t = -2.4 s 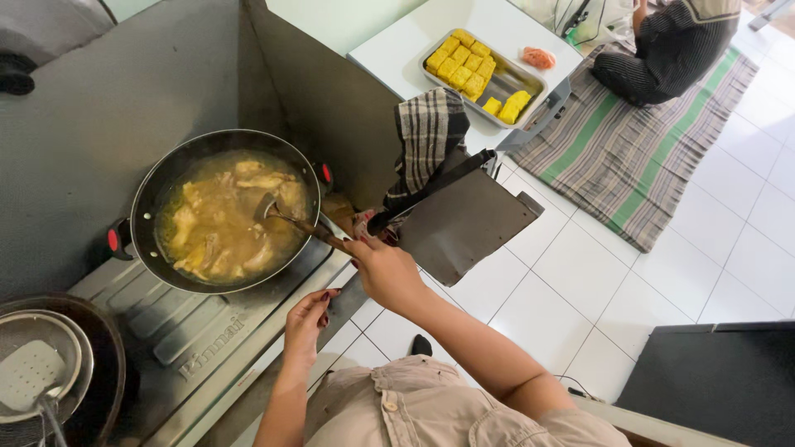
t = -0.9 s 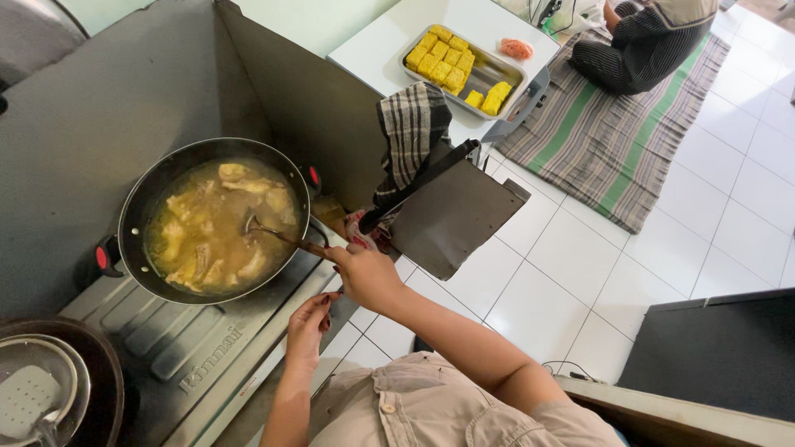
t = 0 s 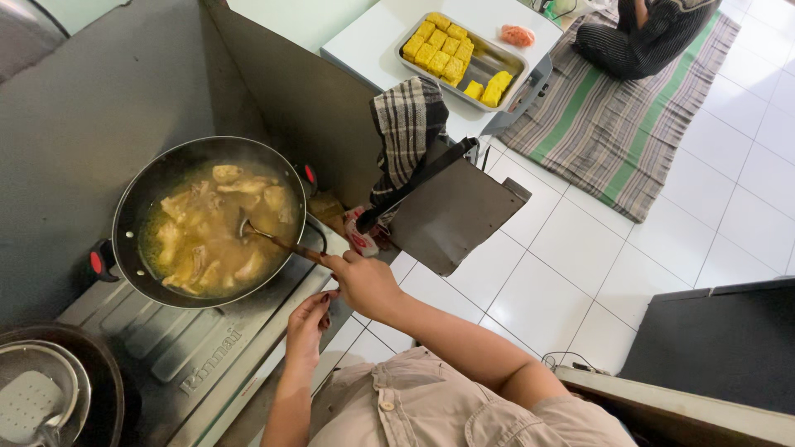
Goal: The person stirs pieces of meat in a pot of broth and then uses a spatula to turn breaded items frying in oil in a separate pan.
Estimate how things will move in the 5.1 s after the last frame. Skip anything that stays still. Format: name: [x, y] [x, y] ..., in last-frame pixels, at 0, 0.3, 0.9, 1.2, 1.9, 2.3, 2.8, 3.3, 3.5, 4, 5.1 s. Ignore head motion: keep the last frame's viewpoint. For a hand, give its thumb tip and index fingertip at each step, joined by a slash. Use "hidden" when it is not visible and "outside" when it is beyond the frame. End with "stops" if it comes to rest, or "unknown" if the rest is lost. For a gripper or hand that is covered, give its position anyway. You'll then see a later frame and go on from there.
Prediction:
wooden-handled metal spatula: [287, 246] [281, 221] [290, 246] [279, 243] [290, 249] [294, 261] [310, 263] [288, 245] [287, 250] [298, 230] [280, 254]
left hand: [326, 301]/[333, 295] [326, 300]/[335, 295] [327, 301]/[336, 295] [323, 304]/[332, 298] [330, 304]/[339, 299] [333, 304]/[341, 300] [332, 307]/[340, 301] [333, 305]/[341, 299] [334, 304]/[342, 299] [332, 304]/[341, 298] [343, 302]/[352, 294]
right hand: [337, 279]/[327, 260] [336, 258]/[326, 241] [345, 280]/[337, 262] [336, 275]/[327, 258] [346, 279]/[335, 260] [350, 289]/[339, 267] [371, 288]/[358, 269] [364, 271]/[350, 254] [364, 268]/[351, 248] [355, 254]/[351, 236] [347, 278]/[338, 263]

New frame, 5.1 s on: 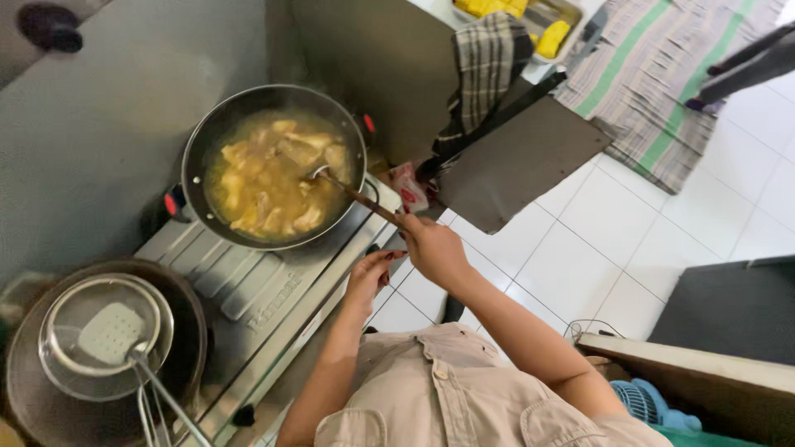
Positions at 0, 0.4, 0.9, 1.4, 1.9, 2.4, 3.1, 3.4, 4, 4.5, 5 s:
wooden-handled metal spatula: [356, 196] [273, 248] [173, 331] outside stops
slotted metal spatula: [144, 370] [144, 370] [144, 370] [144, 370] [144, 370] [223, 305] outside outside outside outside outside
left hand: [390, 260]/[399, 254] [372, 266]/[380, 262] [344, 274]/[351, 267] [350, 279]/[356, 272] [361, 293]/[367, 291] [331, 399]/[336, 386] outside/[289, 441] outside/[254, 440] outside outside outside
right hand: [406, 232]/[398, 217] [411, 220]/[401, 206] [366, 200]/[358, 180] [385, 193]/[381, 166] [309, 302]/[295, 294] [279, 277]/[279, 285] [286, 389]/[260, 385] [279, 396]/[255, 399] [170, 431]/[155, 416] [128, 441]/[108, 431] [109, 445]/[94, 432]

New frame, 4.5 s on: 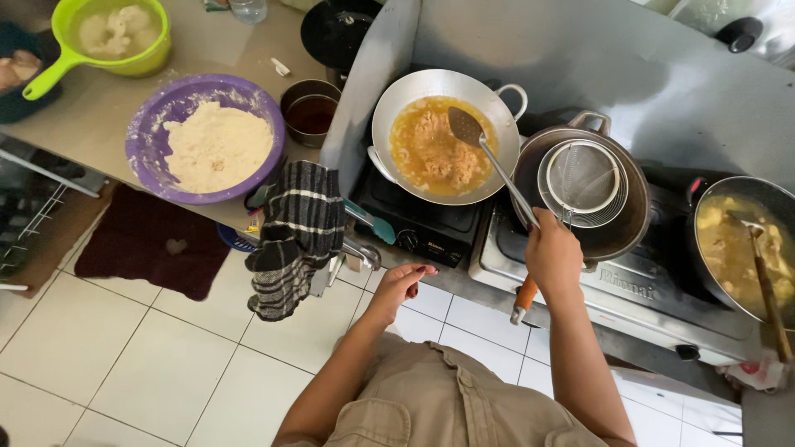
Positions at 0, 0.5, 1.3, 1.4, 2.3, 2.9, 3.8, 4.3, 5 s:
slotted metal spatula: [499, 170] [498, 155] [485, 153] [504, 151] [606, 167] [663, 192] [656, 206] [643, 154] [509, 132]
left hand: [423, 272]/[433, 272] [424, 267]/[434, 268] [429, 269]/[439, 270] [430, 270]/[440, 272] [439, 274]/[448, 276] [448, 276]/[456, 280] [459, 277]/[466, 281] [456, 258]/[464, 263] [412, 246]/[421, 248]
right hand: [534, 226]/[535, 212] [528, 217]/[531, 204] [514, 220]/[514, 207] [530, 225]/[531, 211] [542, 253]/[546, 239] [530, 284]/[542, 265] [520, 292]/[533, 274] [538, 269]/[545, 249] [530, 199]/[531, 185]

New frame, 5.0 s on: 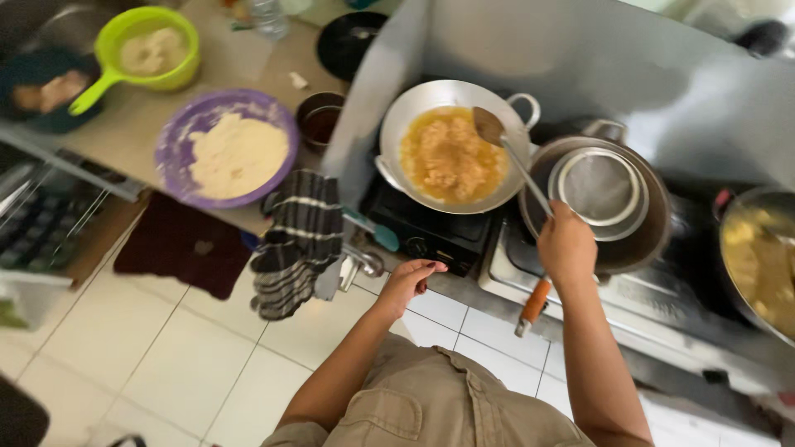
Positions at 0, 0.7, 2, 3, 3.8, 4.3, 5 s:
slotted metal spatula: [519, 165] [504, 173] [527, 186] [499, 201] [501, 182] [530, 161] [535, 161]
left hand: [431, 267]/[441, 269] [416, 268]/[425, 266] [421, 272]/[431, 271] [420, 277]/[430, 276] [411, 281]/[422, 280] stops
right hand: [550, 219]/[551, 205] [549, 223]/[548, 208] [571, 245]/[571, 227] [543, 260]/[541, 242] [546, 235]/[544, 218] [569, 221]/[571, 206] [570, 204]/[570, 196]

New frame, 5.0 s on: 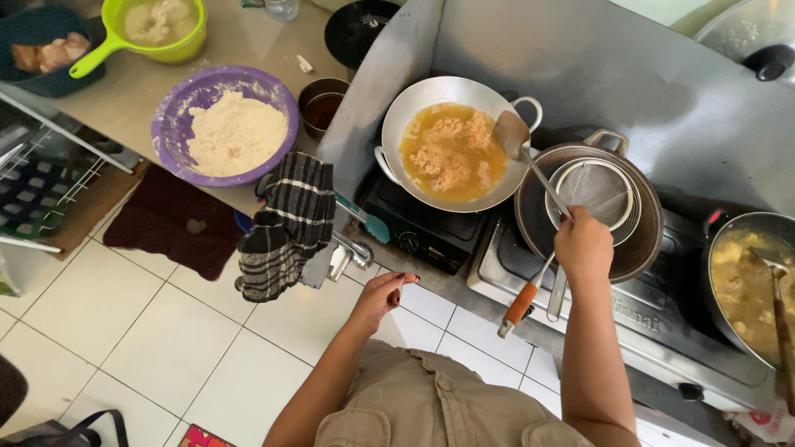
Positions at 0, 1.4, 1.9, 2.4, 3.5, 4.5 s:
slotted metal spatula: [538, 171] [513, 176] [509, 173] [503, 167] [492, 167] [494, 177]
right hand: [568, 217]/[568, 210] [542, 219]/[543, 214] [536, 223]/[537, 214] [532, 224]/[535, 209] [522, 228]/[522, 212] [534, 230]/[526, 212]

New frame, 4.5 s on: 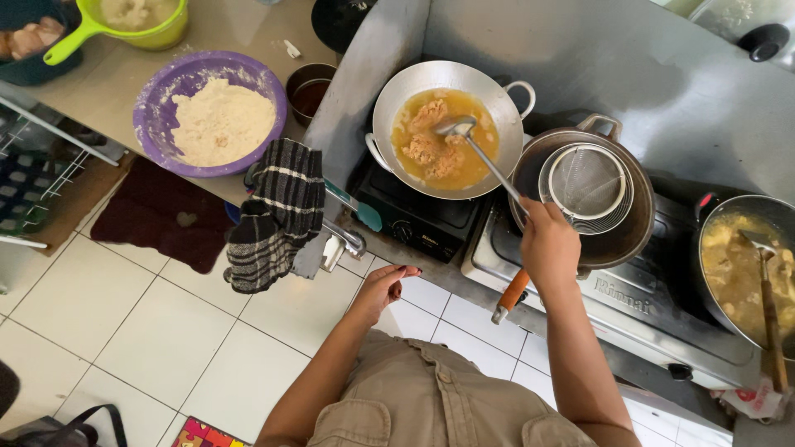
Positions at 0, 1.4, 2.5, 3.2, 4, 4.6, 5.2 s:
slotted metal spatula: [489, 164] [502, 175] [497, 183] [495, 215] [497, 192] [482, 169] [479, 155]
breaded fried piece: [421, 149] [421, 149] [421, 149] [421, 149] [421, 149] [401, 133] [415, 138]
breaded fried piece: [445, 163] [445, 163] [445, 163] [421, 165] [416, 151] hidden hidden
right hand: [530, 217]/[522, 200] [547, 220]/[544, 206] [552, 228]/[548, 217] [563, 259]/[554, 235] [557, 246]/[547, 226] [536, 219]/[529, 200] [529, 207]/[524, 187]

